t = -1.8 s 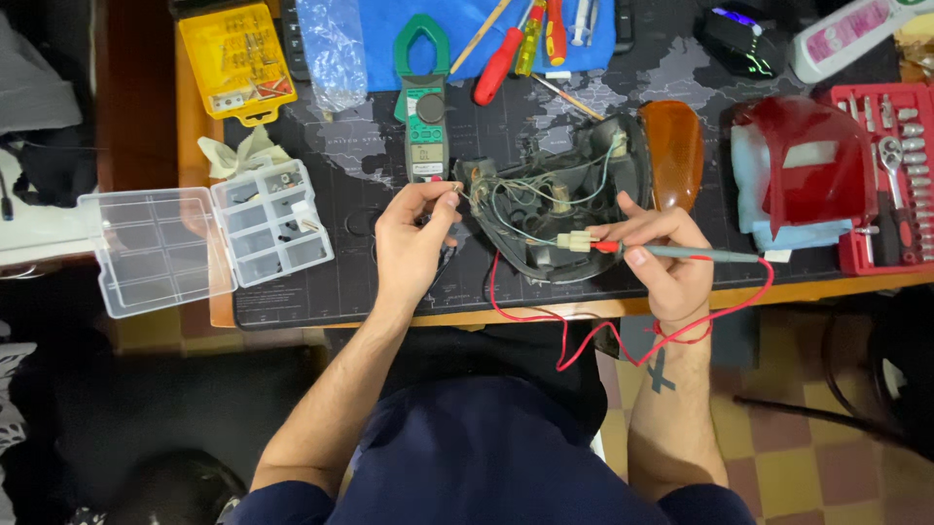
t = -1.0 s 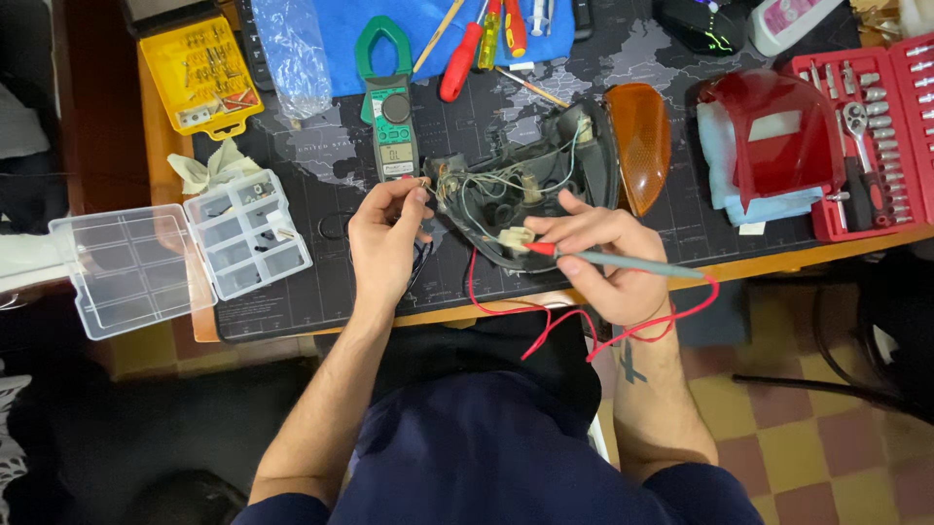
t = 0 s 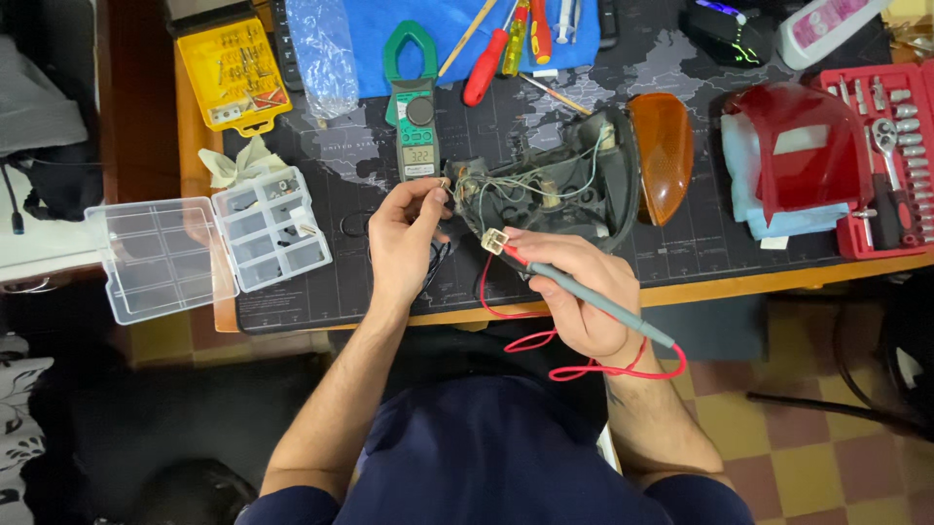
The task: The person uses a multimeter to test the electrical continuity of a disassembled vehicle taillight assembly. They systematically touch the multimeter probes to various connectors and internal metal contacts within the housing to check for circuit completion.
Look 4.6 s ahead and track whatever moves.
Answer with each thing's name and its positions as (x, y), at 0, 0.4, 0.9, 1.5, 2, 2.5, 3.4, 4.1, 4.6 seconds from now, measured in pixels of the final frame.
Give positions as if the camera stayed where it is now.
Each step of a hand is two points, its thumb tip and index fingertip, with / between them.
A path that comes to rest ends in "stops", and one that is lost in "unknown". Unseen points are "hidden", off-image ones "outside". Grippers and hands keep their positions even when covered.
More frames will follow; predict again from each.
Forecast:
red-tipped multimeter probe: (587, 295) (587, 301) (582, 308) (582, 309) (575, 312) (571, 315) (573, 316) (574, 320) (571, 323)
right hand: (536, 278)/(519, 250) (530, 277)/(518, 257) (522, 280)/(510, 264) (527, 281)/(512, 263) (520, 279)/(506, 261) (516, 280)/(505, 259) (519, 280)/(508, 261) (515, 299)/(505, 277) (511, 298)/(501, 280)

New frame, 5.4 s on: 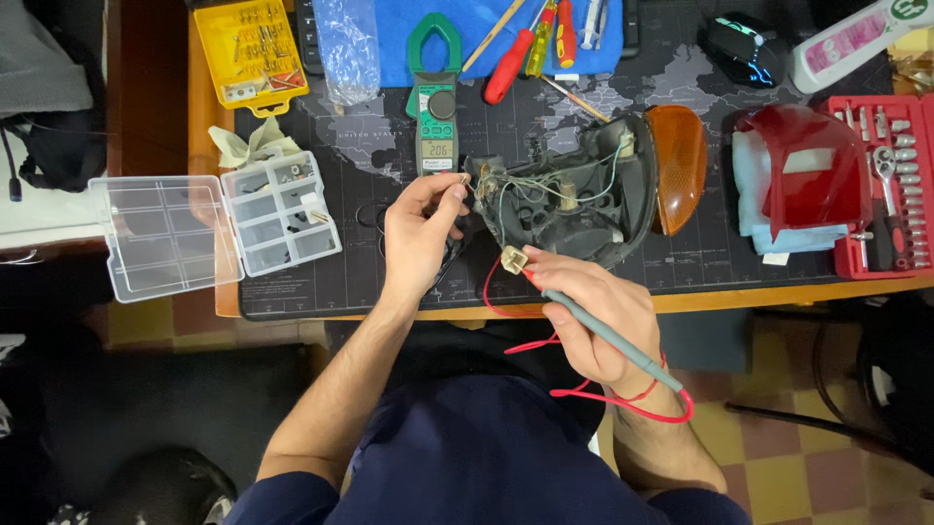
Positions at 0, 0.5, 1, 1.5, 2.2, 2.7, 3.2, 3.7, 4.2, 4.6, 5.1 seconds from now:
red-tipped multimeter probe: (600, 328) (604, 329) (601, 331) (600, 330) (608, 324) (607, 327) (619, 321) (693, 251) (575, 114) (568, 127) (599, 137)
left hand: (457, 189)/(461, 177) (457, 188)/(461, 176) (457, 188)/(462, 177) (457, 189)/(462, 175) (458, 190)/(463, 176) (457, 189)/(462, 176) (457, 188)/(462, 175) (460, 189)/(468, 178) (464, 189)/(476, 187) (465, 190)/(475, 187) (453, 175)/(467, 154)
right hand: (546, 300)/(530, 278) (551, 297)/(536, 283) (543, 297)/(533, 287) (542, 300)/(533, 292) (556, 288)/(546, 274) (553, 288)/(543, 274) (565, 282)/(555, 269) (640, 217)/(625, 208) (540, 137)/(542, 123) (533, 145)/(532, 138) (556, 149)/(556, 142)

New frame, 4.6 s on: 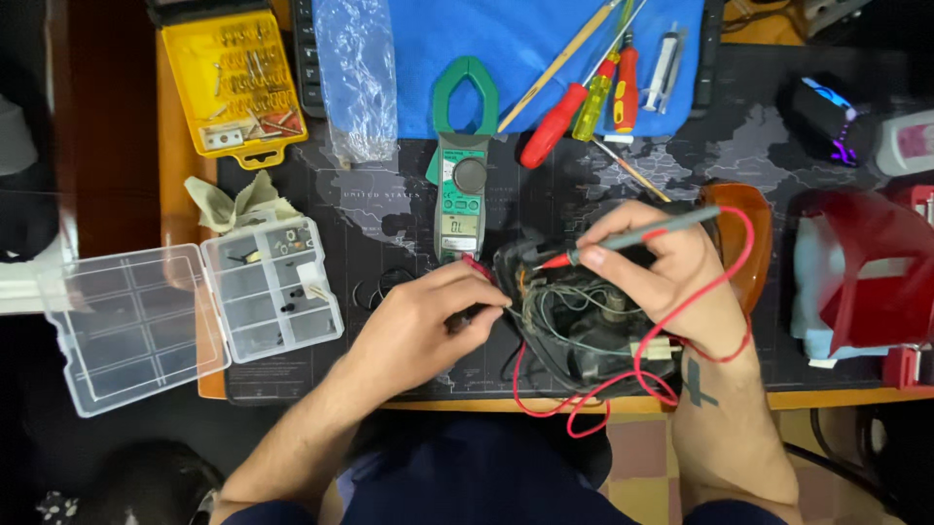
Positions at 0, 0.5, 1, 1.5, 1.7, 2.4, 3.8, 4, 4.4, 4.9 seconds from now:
black taillight housing with wiring: (595, 318) (623, 298) (633, 316) (644, 327) (640, 349) (615, 356) (609, 352) (612, 355) (609, 365) (605, 364)
red-tipped multimeter probe: (628, 239) (663, 255) (671, 253) (783, 350) (778, 387) (747, 386) (739, 378) (740, 385) (729, 389) (720, 389)
black-tipped multimeter probe: hidden hidden hidden hidden hidden hidden (464, 467) (420, 422) (427, 494) outside
left hand: (497, 309)/(510, 308) (486, 294)/(504, 268) (552, 263)/(535, 258) (523, 279)/(530, 276) (515, 308)/(522, 294) (400, 399)/(453, 314) (460, 409)/(491, 399) (460, 410)/(474, 382) (463, 432)/(481, 431) (476, 518)/(480, 474)
right hand: (582, 253)/(580, 242) (609, 259)/(609, 248) (624, 250)/(622, 241) (721, 320)/(723, 290) (727, 377)/(717, 341) (695, 367)/(696, 340) (694, 353)/(693, 328) (689, 358)/(691, 334) (684, 361)/(685, 339) (674, 361)/(675, 339)

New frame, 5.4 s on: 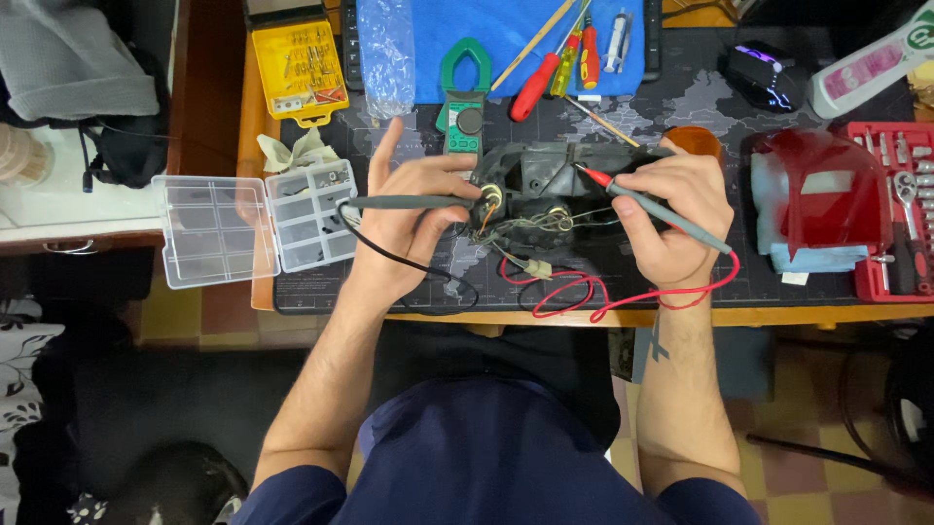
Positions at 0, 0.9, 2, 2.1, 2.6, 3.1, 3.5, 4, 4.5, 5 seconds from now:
black taillight housing with wiring: (569, 204) (585, 211) (619, 201) (622, 196) (620, 191) (618, 197) (613, 194) stops
red-tipped multimeter probe: (655, 209) (686, 218) (718, 237) (721, 234) (700, 234) (700, 237) (697, 236) (706, 235) (691, 235) (692, 236)
black-tipped multimeter probe: (414, 201) (425, 236) (461, 255) (460, 251) (450, 226) (445, 236) (442, 250) (440, 250) (439, 257) (443, 269)
left hand: (469, 207)/(476, 194) (473, 228)/(490, 218) (503, 236)/(519, 222) (506, 231)/(519, 217) (491, 206)/(505, 194) (494, 220)/(505, 210) (484, 224)/(496, 214) (482, 221)/(495, 212) (484, 231)/(496, 218) (488, 235)/(498, 224)
right hand: (616, 188)/(620, 176) (644, 201)/(647, 189) (688, 229)/(662, 229) (685, 225)/(662, 226) (655, 222)/(644, 217) (655, 227)/(647, 221) (649, 219)/(642, 220) (665, 218)/(646, 220) (653, 213)/(640, 215) (646, 215)/(635, 216)

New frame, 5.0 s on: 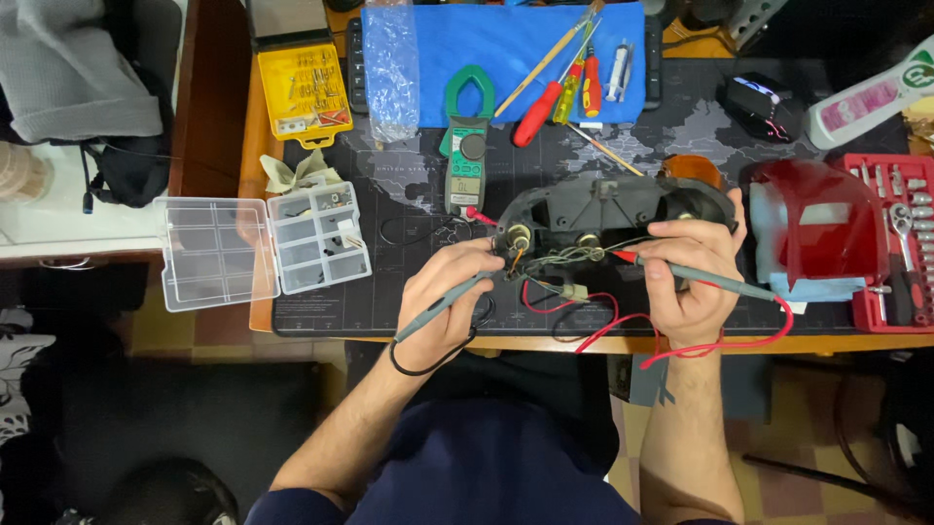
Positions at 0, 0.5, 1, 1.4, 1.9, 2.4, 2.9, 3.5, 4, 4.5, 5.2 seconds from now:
black taillight housing with wiring: (607, 233) (609, 233) (596, 201) (602, 211) (605, 218) (621, 243) (619, 243) (611, 225) (604, 214) (601, 234) (599, 230)
red-tipped multimeter probe: (692, 274) (692, 275) (613, 274) (618, 283) (624, 290) (618, 308) (617, 308) (769, 258) (758, 236) (765, 238) (740, 256)
black-tipped multimeter probe: (444, 302) (441, 304) (449, 306) (450, 321) (448, 328) (458, 333) (456, 333) (455, 332) (428, 282) (440, 227) (505, 285)
left hand: (490, 269)/(499, 258) (490, 267)/(500, 255) (496, 260)/(499, 248) (503, 270)/(508, 250) (508, 276)/(512, 262) (512, 294)/(518, 281) (507, 297)/(516, 284) (504, 300)/(517, 290) (478, 261)/(490, 247) (479, 210)/(495, 198) (544, 244)/(572, 240)
right hand: (646, 252)/(636, 251) (651, 254)/(632, 250) (588, 265)/(567, 251) (587, 270)/(572, 259) (593, 280)/(574, 267) (587, 302)/(570, 286) (584, 302)/(568, 285) (754, 245)/(739, 227) (763, 230)/(737, 208) (754, 220)/(730, 207) (735, 245)/(714, 236)

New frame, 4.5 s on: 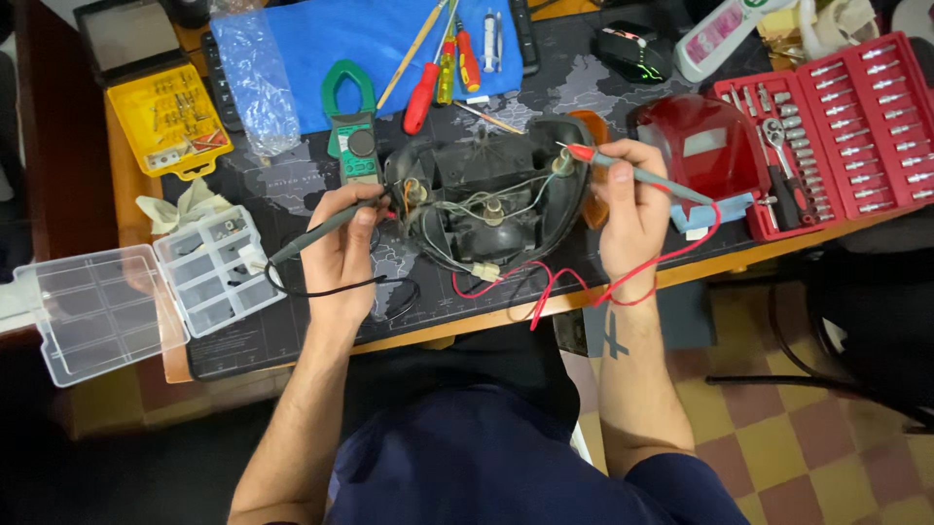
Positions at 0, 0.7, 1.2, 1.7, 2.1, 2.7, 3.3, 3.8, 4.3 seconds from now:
black taillight housing with wiring: (489, 201) (497, 199) (503, 197) (500, 193) (497, 187) (494, 192) (492, 188) (490, 181) (505, 152)
red-tipped multimeter probe: (638, 174) (628, 195) (632, 201) (623, 204) (610, 220) (562, 257) (553, 251) (567, 231) (593, 222)
black-tipped multimeter probe: (324, 229) (399, 273) (408, 248) (420, 250) (422, 257) (444, 269) (445, 258) (466, 261) (419, 234)
left hand: (362, 204)/(376, 188) (431, 224)/(455, 214) (432, 198)/(455, 193) (454, 208)/(461, 200) (452, 217)/(458, 208) (466, 252)/(468, 242) (469, 249)/(469, 235) (461, 239)/(480, 236) (449, 205)/(449, 187)
right hand: (623, 158)/(604, 151) (620, 185)/(603, 181) (615, 183)/(600, 178) (603, 191)/(590, 181) (595, 203)/(578, 181) (523, 255)/(523, 233) (517, 246)/(517, 232) (524, 238)/(532, 211) (547, 225)/(577, 185)

